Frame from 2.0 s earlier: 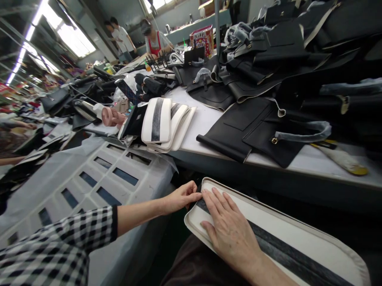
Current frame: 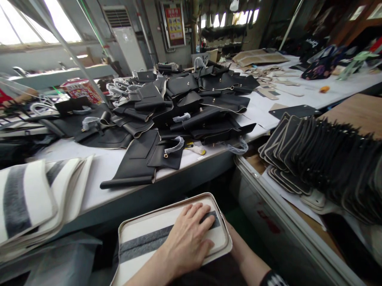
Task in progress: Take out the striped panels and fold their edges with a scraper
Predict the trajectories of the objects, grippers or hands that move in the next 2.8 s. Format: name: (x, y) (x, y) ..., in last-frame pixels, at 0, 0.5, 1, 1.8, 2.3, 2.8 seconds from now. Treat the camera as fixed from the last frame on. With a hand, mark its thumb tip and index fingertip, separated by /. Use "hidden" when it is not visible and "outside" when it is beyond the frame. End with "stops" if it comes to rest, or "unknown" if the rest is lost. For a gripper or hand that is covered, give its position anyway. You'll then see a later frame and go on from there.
white panel with dark stripe: (170, 238) (170, 236) (168, 235) (163, 239) (192, 208) (187, 219)
left hand: (213, 243)/(218, 221) (216, 244)/(219, 223) (214, 241)/(215, 224) (208, 234)/(212, 216) unknown

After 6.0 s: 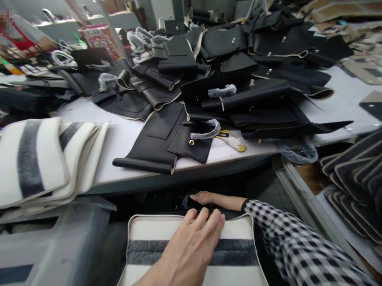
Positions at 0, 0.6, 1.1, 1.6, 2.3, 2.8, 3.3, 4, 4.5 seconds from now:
white panel with dark stripe: (191, 253) (194, 258) (194, 263) (189, 264) (184, 265) (172, 268) (166, 271) (164, 268) (164, 262)
left hand: (211, 244)/(223, 218) (165, 225)/(169, 213) (166, 228)/(173, 219) (162, 224)/(171, 221) (152, 230)/(154, 221) (140, 234)/(143, 224) (130, 242)/(137, 223) (134, 229)/(138, 219) (136, 228)/(138, 219)
right hand: (187, 194)/(193, 199) (184, 199)/(193, 212) (180, 204)/(193, 223) (184, 209)/(199, 222) (168, 218)/(170, 208) (148, 224)/(155, 229) (130, 226)/(146, 238) (131, 228)/(142, 232) (136, 225)/(150, 228)

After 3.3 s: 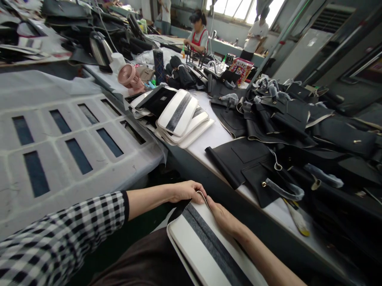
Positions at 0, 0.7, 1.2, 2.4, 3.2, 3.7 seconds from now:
white panel with dark stripe: (212, 245) (210, 242) (211, 238) (223, 261) (224, 258) (221, 256)
left hand: (204, 205)/(205, 198) (205, 200)/(204, 195) (205, 200)/(205, 196) (212, 208)/(205, 198) (225, 227)/(219, 216) (224, 226)/(217, 216)
right hand: (207, 196)/(197, 210) (207, 198)/(203, 205) (208, 198)/(207, 208) (217, 215)/(211, 203) (236, 233)/(226, 221) (233, 232)/(224, 219)

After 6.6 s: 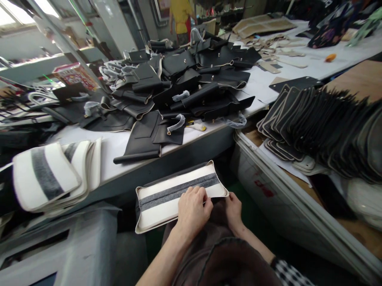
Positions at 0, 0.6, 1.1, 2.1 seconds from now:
left hand: (206, 197)/(204, 203) (206, 201)/(205, 204) (187, 210)/(184, 216) (166, 217)/(164, 222)
right hand: (228, 195)/(224, 198) (214, 213)/(211, 200) (207, 216)/(205, 203) (182, 226)/(178, 212)

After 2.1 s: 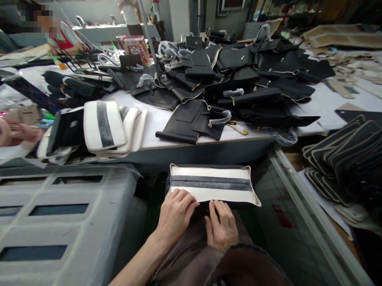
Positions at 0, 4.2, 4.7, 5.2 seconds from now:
white panel with dark stripe: (211, 184) (225, 191) (219, 191) (217, 189)
yellow scraper with wrapped handle: (239, 128) hidden hidden (272, 208)
left hand: (197, 201)/(194, 205) (302, 204)/(274, 208) (289, 208)/(261, 207) (263, 206)/(261, 207)

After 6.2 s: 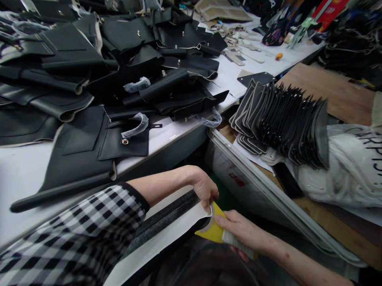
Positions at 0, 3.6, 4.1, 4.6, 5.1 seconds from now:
white panel with dark stripe: (164, 226) (155, 226) (155, 228) (155, 229) (155, 232)
yellow scraper with wrapped handle: (226, 232) hidden hidden hidden (201, 169)
left hand: (209, 214)/(217, 201) (183, 181)/(188, 180) (183, 180)/(186, 186) (186, 183)/(188, 179) (190, 184)/(182, 165)

